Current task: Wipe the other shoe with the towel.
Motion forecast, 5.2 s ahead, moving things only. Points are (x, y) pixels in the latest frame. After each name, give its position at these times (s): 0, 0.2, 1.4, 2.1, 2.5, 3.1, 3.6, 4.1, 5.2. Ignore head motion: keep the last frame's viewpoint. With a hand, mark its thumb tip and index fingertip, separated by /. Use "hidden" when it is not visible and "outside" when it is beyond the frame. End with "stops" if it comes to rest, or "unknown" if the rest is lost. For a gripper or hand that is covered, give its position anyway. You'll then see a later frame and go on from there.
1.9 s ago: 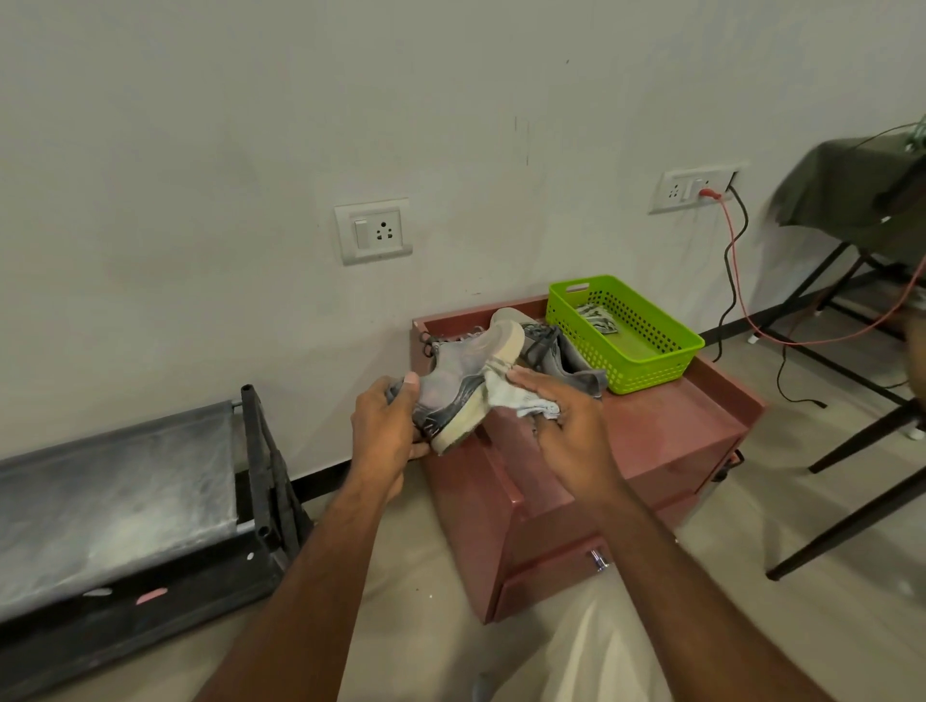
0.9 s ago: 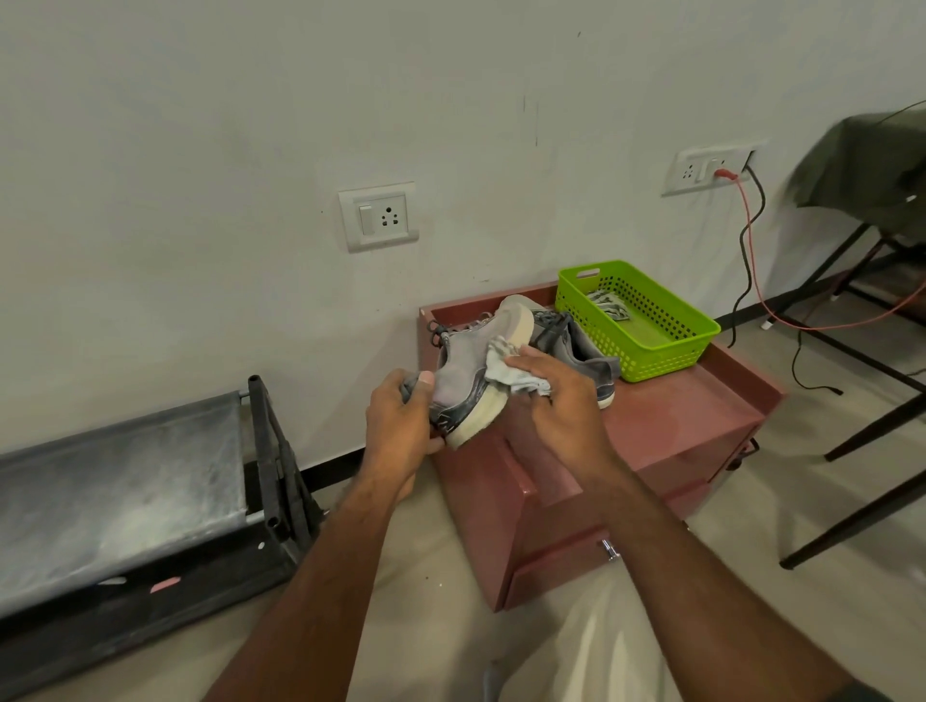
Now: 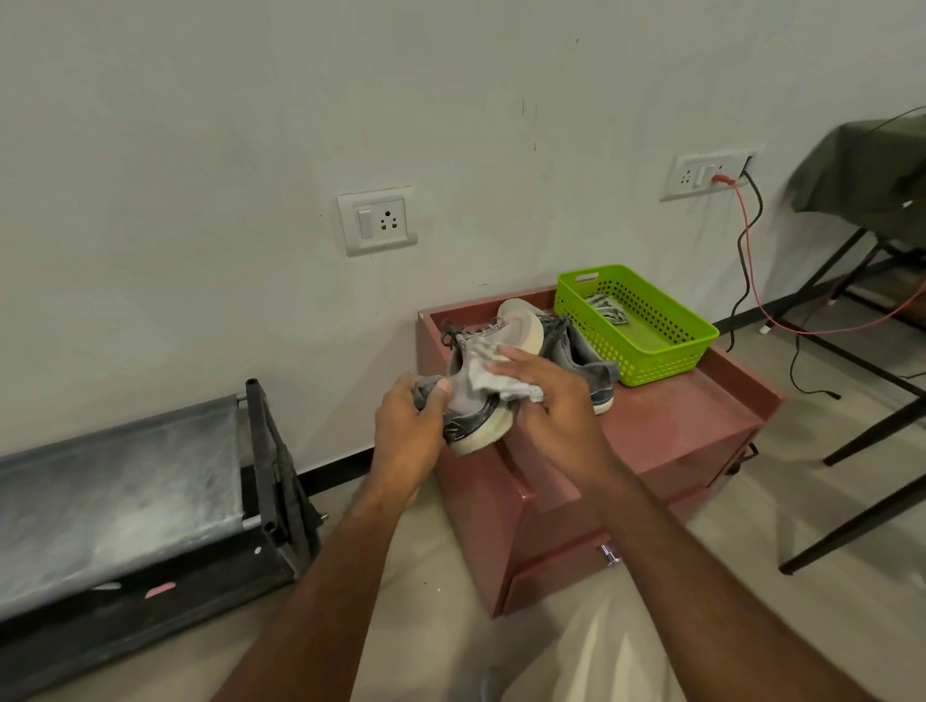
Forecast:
white striped towel: (496, 373) (477, 403) (528, 361) (472, 415) (481, 398) (514, 389) (497, 421) (479, 409) (537, 366)
left hand: (445, 382)/(445, 389) (451, 388)/(456, 394) (449, 391)/(455, 386) (437, 390)/(441, 384) (440, 388)/(447, 386) (435, 384)/(446, 395) (426, 385)/(435, 398) (455, 394)/(449, 403) (431, 394)/(426, 388)
right hand: (520, 398)/(484, 371) (520, 427)/(468, 397) (546, 396)/(526, 354) (511, 435)/(468, 394) (517, 424)/(475, 381) (543, 418)/(500, 386) (538, 432)/(495, 413) (505, 436)/(468, 393) (553, 404)/(536, 355)

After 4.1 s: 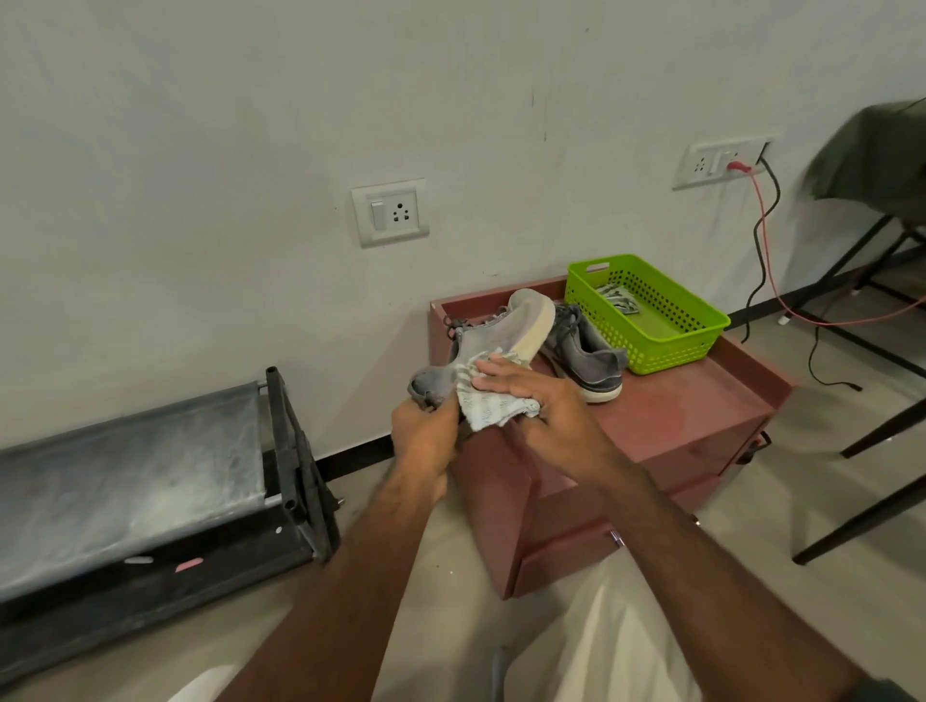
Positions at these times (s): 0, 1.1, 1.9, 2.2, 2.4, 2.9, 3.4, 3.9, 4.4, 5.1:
grey sneaker with cream sole: (489, 352) (485, 369) (494, 375) (491, 364) (487, 368) (484, 366) (481, 367) (493, 381) (504, 391) (494, 377)
white striped towel: (488, 394) (544, 353) (557, 358) (491, 390) (556, 353) (571, 347) (572, 347) (561, 364) (580, 367) (497, 379)
left hand: (464, 379)/(459, 389) (442, 379)/(437, 374) (491, 394)/(446, 385) (472, 386)/(441, 388) (477, 382)/(439, 389) (468, 378)/(431, 389) (464, 383)/(431, 394) (485, 406)/(444, 395) (491, 425)/(446, 394) (476, 403)/(443, 392)
right hand: (513, 420)/(477, 378) (560, 389)/(543, 341) (582, 381)/(560, 342) (515, 415)/(483, 372) (581, 382)/(564, 335) (592, 379)/(575, 334) (605, 384)/(588, 333) (576, 394)/(552, 342) (599, 390)/(581, 350) (530, 403)/(503, 359)

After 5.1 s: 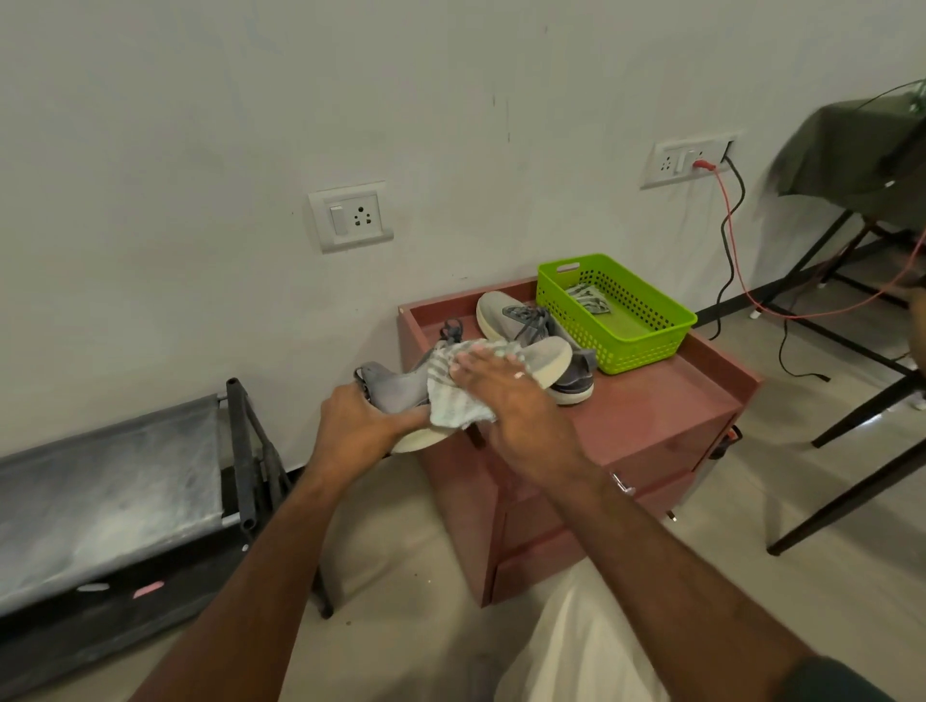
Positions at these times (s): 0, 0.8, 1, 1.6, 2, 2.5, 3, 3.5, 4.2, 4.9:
grey sneaker with cream sole: (456, 384) (447, 376) (441, 377) (445, 379) (440, 375) (444, 374) (444, 374) (456, 366) (445, 361) (462, 365)
white striped towel: (460, 385) (537, 345) (448, 384) (492, 369) (485, 378) (500, 365) (478, 363) (536, 359) (473, 371) (547, 360)
left hand: (438, 411)/(403, 401) (425, 394)/(399, 394) (429, 400)/(401, 398) (431, 397)/(398, 395) (426, 393)/(398, 391) (426, 388)/(401, 391) (435, 400)/(411, 396) (405, 367)/(374, 347) (436, 412)/(425, 359) (421, 400)/(446, 362)
right hand: (495, 409)/(466, 365) (555, 381)/(533, 334) (483, 407)/(454, 366) (504, 387)/(496, 359) (513, 396)/(496, 358) (516, 398)/(491, 354) (500, 406)/(464, 354) (559, 397)/(535, 346) (482, 407)/(462, 365) (555, 392)/(549, 343)

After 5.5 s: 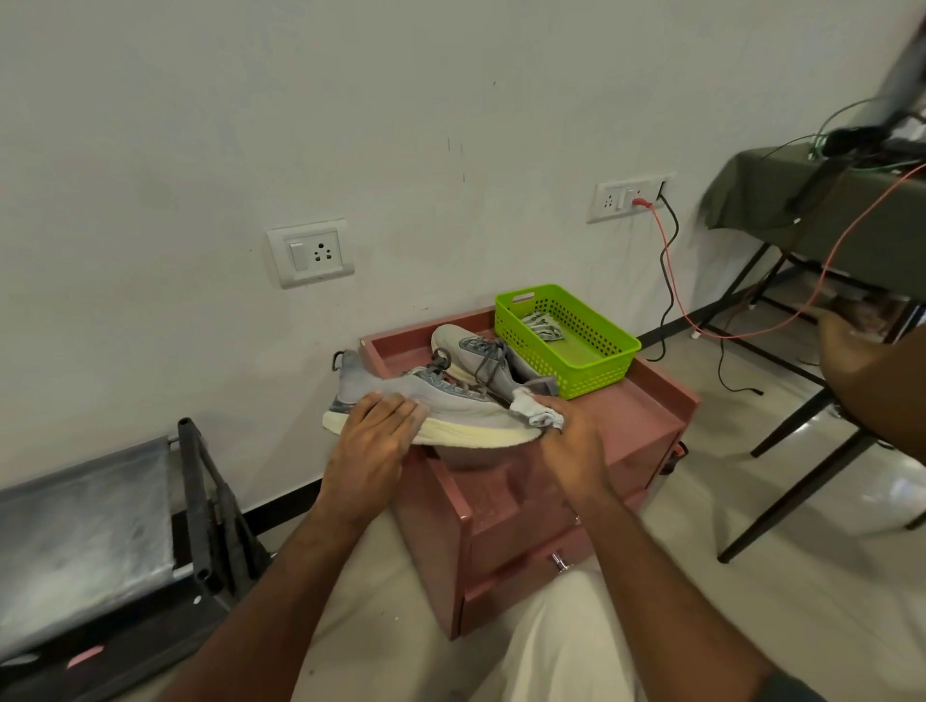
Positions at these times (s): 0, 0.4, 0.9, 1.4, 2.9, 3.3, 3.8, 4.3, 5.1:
grey sneaker with cream sole: (434, 407) (432, 396) (430, 404) (447, 407) (441, 393) (431, 404) (431, 406) (425, 404) (441, 388)
white striped towel: (535, 412) (529, 399) (483, 422) (522, 398) (402, 430) (461, 443) (466, 445) (455, 452) (421, 421)
left hand: (395, 436)/(418, 405) (387, 428)/(404, 397) (406, 444)/(419, 413) (401, 417)/(413, 386) (428, 472)/(376, 414) (438, 469)/(389, 422) (438, 464)/(395, 421) (419, 459)/(373, 418) (432, 464)/(387, 411)
right hand: (552, 436)/(528, 399) (546, 424)/(527, 381) (503, 432)/(496, 417) (506, 403)/(503, 387) (423, 447)/(395, 406) (479, 438)/(448, 418) (488, 447)/(453, 424) (485, 460)/(449, 430) (446, 444)/(422, 394)

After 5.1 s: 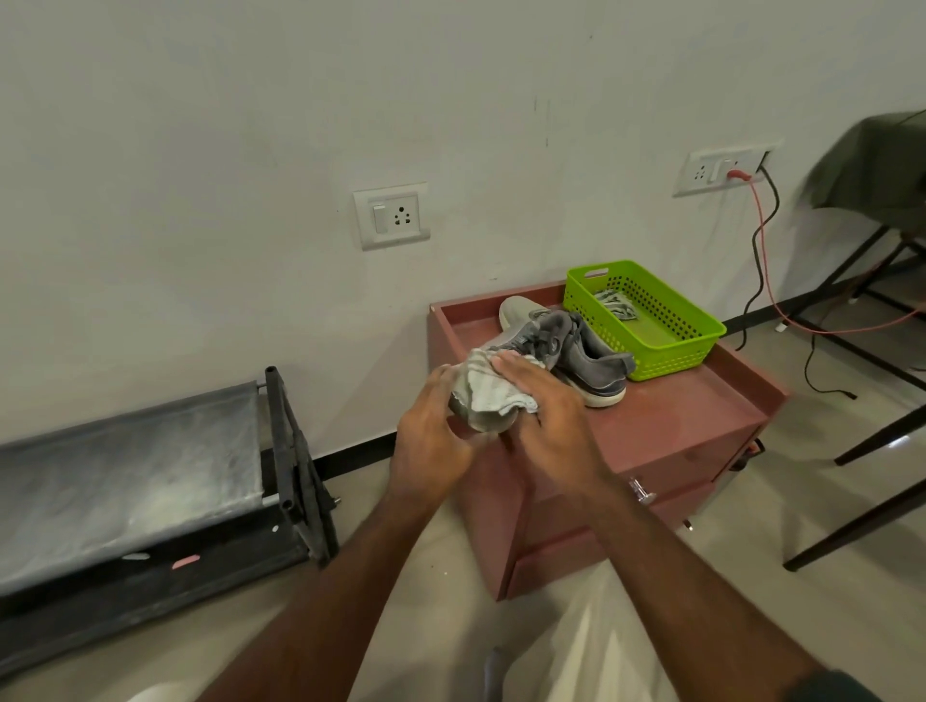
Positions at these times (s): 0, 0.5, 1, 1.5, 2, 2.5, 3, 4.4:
grey sneaker with cream sole: (515, 355) (512, 355) (506, 360) (478, 358) (490, 373) (483, 366) (495, 383) (501, 404)
white striped towel: (493, 385) (480, 383) (520, 401) (525, 374) (538, 363) (496, 394) (545, 380) (568, 397)
left hand: (501, 427)/(460, 373) (501, 420)/(450, 361) (465, 442)/(452, 387) (441, 436)/(426, 402) (456, 417)/(441, 383) (457, 420)/(455, 401) (480, 438)/(485, 393) (454, 418)/(462, 410)
right hand: (517, 410)/(496, 359) (508, 409)/(476, 357) (528, 421)/(509, 382) (531, 395)/(525, 355) (551, 395)/(529, 360) (517, 417)/(486, 374) (562, 413)/(537, 367) (576, 415)/(564, 398)

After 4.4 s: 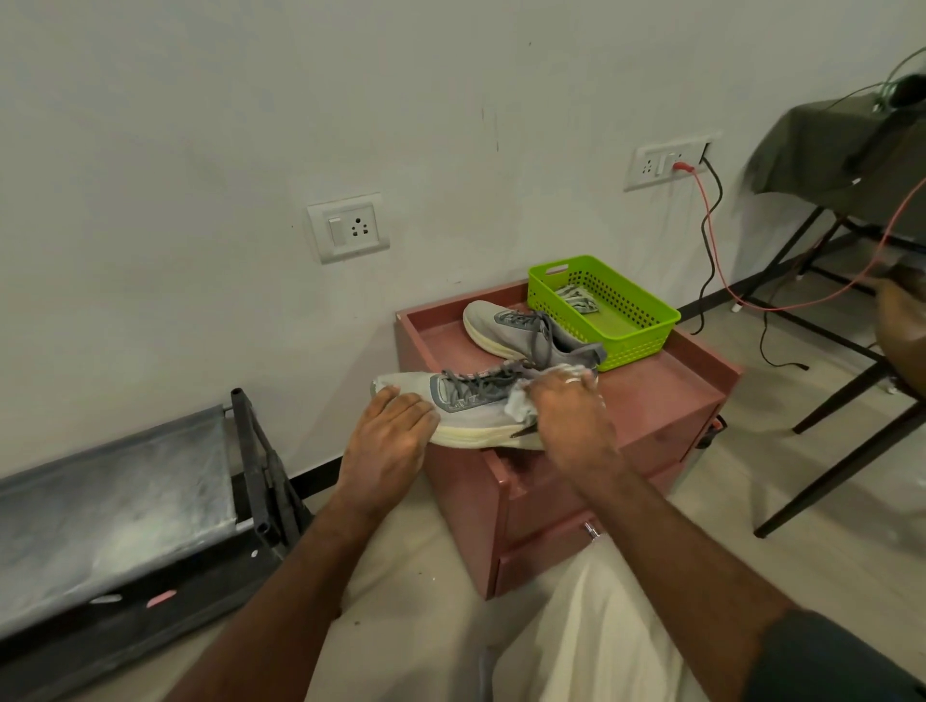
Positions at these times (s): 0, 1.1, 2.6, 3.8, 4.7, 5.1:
grey sneaker with cream sole: (470, 407) (472, 400) (482, 408) (474, 402) (471, 372) (472, 369)
white striped towel: (535, 394) (483, 425) (585, 373) (565, 381) (567, 415) (560, 419)
left hand: (425, 425)/(432, 416) (426, 427)/(434, 417) (440, 430)/(450, 423) (415, 435)/(432, 422) (532, 456)/(515, 371) (523, 451)/(518, 372)
right hand: (544, 411)/(531, 396) (502, 438)/(474, 414) (592, 404)/(582, 355) (564, 408)/(548, 374) (565, 408)/(560, 391) (554, 408)/(542, 382)

